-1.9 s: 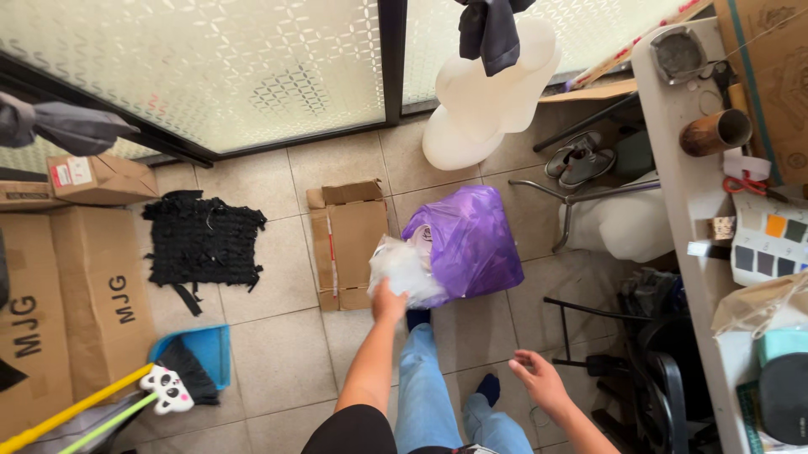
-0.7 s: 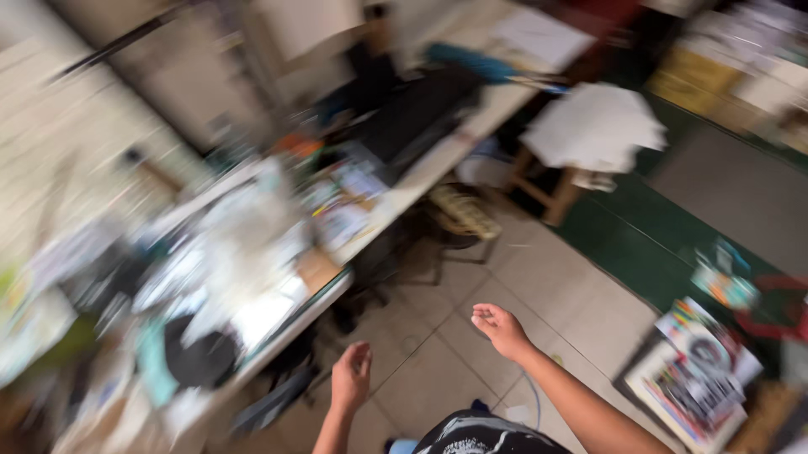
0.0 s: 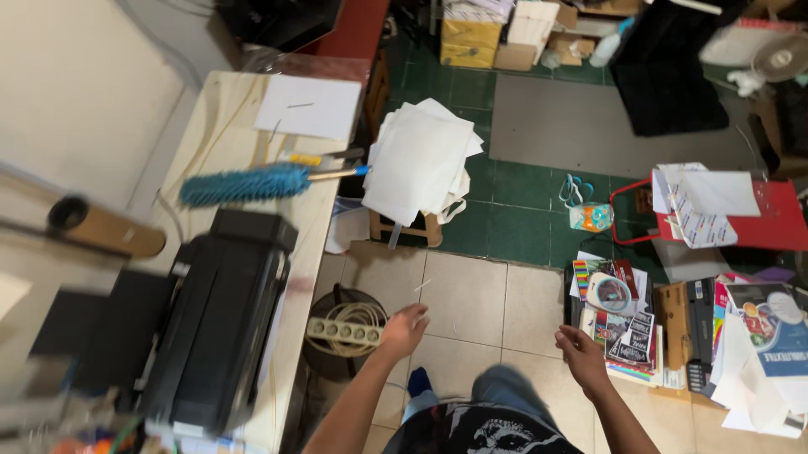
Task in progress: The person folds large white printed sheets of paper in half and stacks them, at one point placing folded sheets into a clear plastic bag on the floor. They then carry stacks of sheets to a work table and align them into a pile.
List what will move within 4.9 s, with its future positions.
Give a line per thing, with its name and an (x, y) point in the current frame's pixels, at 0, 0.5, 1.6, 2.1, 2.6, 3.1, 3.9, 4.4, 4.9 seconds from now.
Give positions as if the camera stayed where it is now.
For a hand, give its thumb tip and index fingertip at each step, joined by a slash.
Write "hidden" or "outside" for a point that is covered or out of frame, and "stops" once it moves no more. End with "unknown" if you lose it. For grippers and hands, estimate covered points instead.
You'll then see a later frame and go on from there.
large white paper sheet: (417, 158) (417, 158) (429, 38) outside outside outside outside outside outside
left hand: (426, 319)/(425, 308) (452, 237)/(442, 221) (432, 27)/(431, 22) outside outside outside outside outside outside
right hand: (555, 331)/(557, 324) (562, 248)/(563, 248) (453, 46)/(437, 9) outside outside outside outside outside outside

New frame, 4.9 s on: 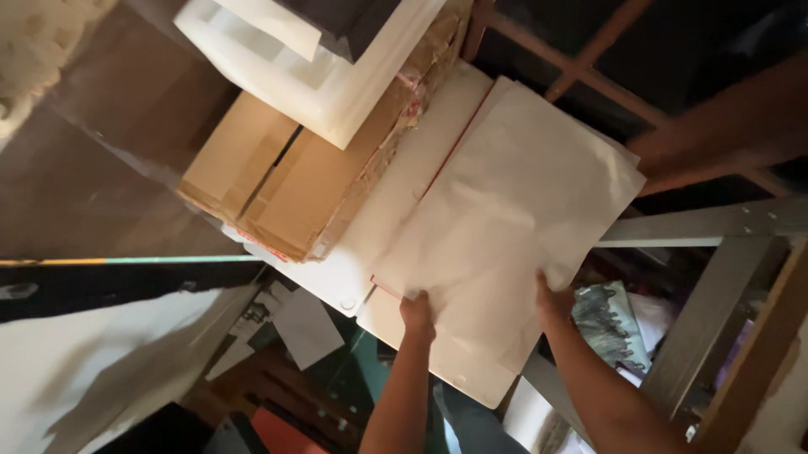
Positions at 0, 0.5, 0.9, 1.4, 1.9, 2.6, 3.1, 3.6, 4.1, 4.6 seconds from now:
large white paper sheet: (511, 214) (511, 217) (506, 222) (438, 305) outside outside outside outside outside outside
left hand: (426, 289)/(423, 287) (441, 292)/(408, 307) (432, 294)/(411, 303) (438, 344)/(433, 334) outside outside outside outside outside outside
right hand: (540, 266)/(566, 273) (569, 269)/(572, 272) (528, 293)/(530, 285) (518, 264)/(511, 261) outside outside/(467, 445) outside outside outside outside

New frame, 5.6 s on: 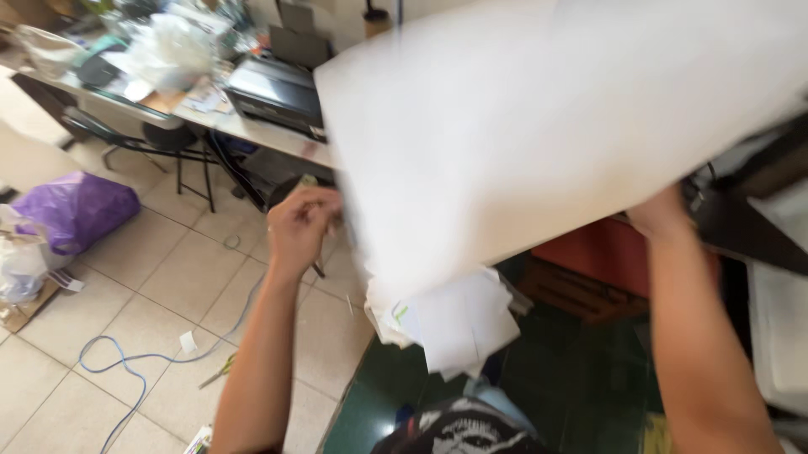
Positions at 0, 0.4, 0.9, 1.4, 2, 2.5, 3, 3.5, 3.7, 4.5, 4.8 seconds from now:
large white paper sheet: (530, 139) (564, 234) (636, 334) (583, 251) (488, 235) (500, 212) (463, 231) (451, 200) (469, 191) (452, 233) (446, 204)
left hand: (332, 203)/(333, 194) (447, 269)/(463, 267) (586, 322)/(607, 337) (516, 217)/(517, 219) (398, 214)/(388, 196) (486, 209)/(479, 192) (387, 200)/(388, 192) (370, 195)/(369, 181) (406, 227)/(403, 217) (375, 231)/(368, 225) (379, 226)/(370, 210)
right hand: (621, 152)/(612, 134) (615, 244)/(619, 253) (711, 327)/(708, 335) (770, 272)/(718, 257) (576, 211)/(574, 191) (528, 217)/(535, 178) (542, 200)/(536, 194) (540, 152)/(531, 144) (549, 133)/(544, 129) (501, 193)/(506, 156) (505, 164)/(499, 156)

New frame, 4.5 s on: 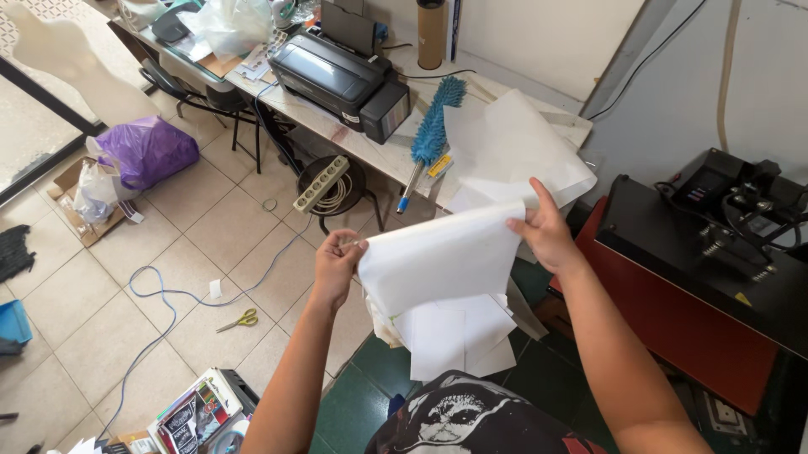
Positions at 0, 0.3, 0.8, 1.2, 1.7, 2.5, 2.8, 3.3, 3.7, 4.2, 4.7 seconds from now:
large white paper sheet: (442, 259) (436, 231) (408, 266) (428, 288) (411, 338) (365, 323) (394, 312) (424, 262) (455, 270) (376, 226) (225, 219)
left hand: (363, 241)/(359, 232) (362, 239)/(359, 220) (426, 244)/(422, 236) (382, 279)/(379, 236) (395, 287)/(393, 270) (400, 285)/(396, 270) (412, 260)/(413, 256) (372, 211)/(378, 214) (471, 236)/(461, 227) (316, 148)/(308, 154) (184, 156)/(184, 164)
right hand: (505, 228)/(522, 185) (511, 199)/(508, 188) (425, 250)/(414, 209) (481, 256)/(485, 243) (481, 296)/(492, 277) (411, 285)/(417, 278) (421, 273)/(428, 266) (492, 229)/(495, 210) (469, 233)/(481, 212) (461, 244)/(459, 229) (306, 227)/(310, 228)

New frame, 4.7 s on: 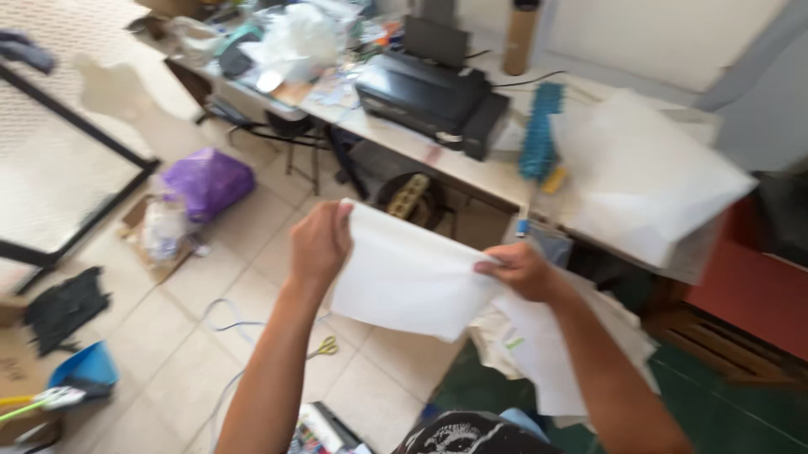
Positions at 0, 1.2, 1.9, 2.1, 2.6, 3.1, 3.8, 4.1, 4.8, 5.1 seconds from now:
large white paper sheet: (646, 170) (646, 170) (646, 170) (646, 170) (646, 170) (636, 174) (564, 103) (518, 127) (513, 160) (487, 241)
large white paper sheet: (410, 275) (430, 100) stops
left hand: (354, 208)/(350, 215) (393, 91)/(390, 81) (424, 101)/(433, 82) (428, 107)/(434, 83) (477, 154)/(489, 137) (552, 214)/(584, 189) outside outside/(441, 4) (439, 23)/(432, 34) (488, 77)/(485, 71)
right hand: (473, 269)/(472, 269) (472, 120)/(493, 113) (449, 105)/(475, 93) (471, 114)/(502, 104) (626, 242)/(633, 255) (612, 219)/(619, 225) (721, 243)/(749, 246) (676, 208)/(686, 214) (670, 389)/(689, 398) (695, 383)/(704, 397)

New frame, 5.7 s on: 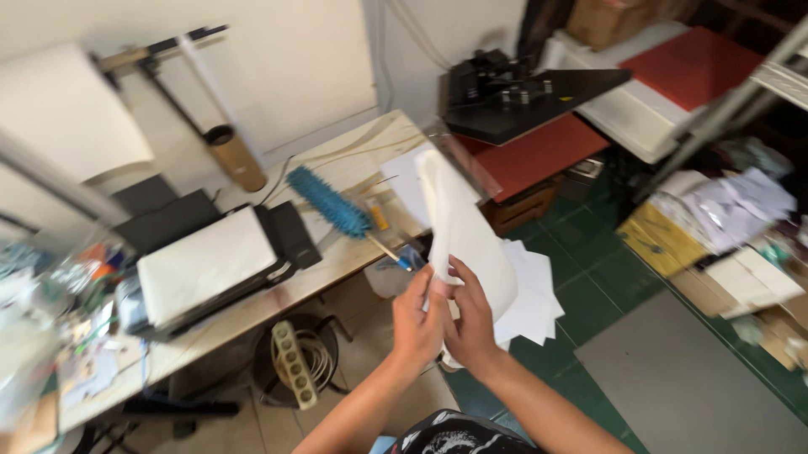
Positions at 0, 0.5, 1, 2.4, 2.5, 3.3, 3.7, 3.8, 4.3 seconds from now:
large white paper sheet: (465, 240) (381, 320) (391, 318) (408, 313) (409, 315) (349, 355) (359, 346) (356, 320) (374, 306)
left hand: (440, 291)/(437, 273) (317, 308)/(322, 303) (315, 301)/(323, 296) (319, 292)/(325, 288) (311, 298)/(315, 294) (251, 353)/(253, 358) (342, 329)/(348, 319) (311, 314)/(315, 307) (304, 331)/(309, 324)
right hand: (441, 302)/(444, 291) (441, 285)/(434, 273) (453, 264)/(444, 259) (510, 303)/(500, 294) (518, 295)/(510, 284) (414, 323)/(404, 319) (412, 244)/(425, 227) (434, 211)/(472, 164) (427, 276)/(419, 274)

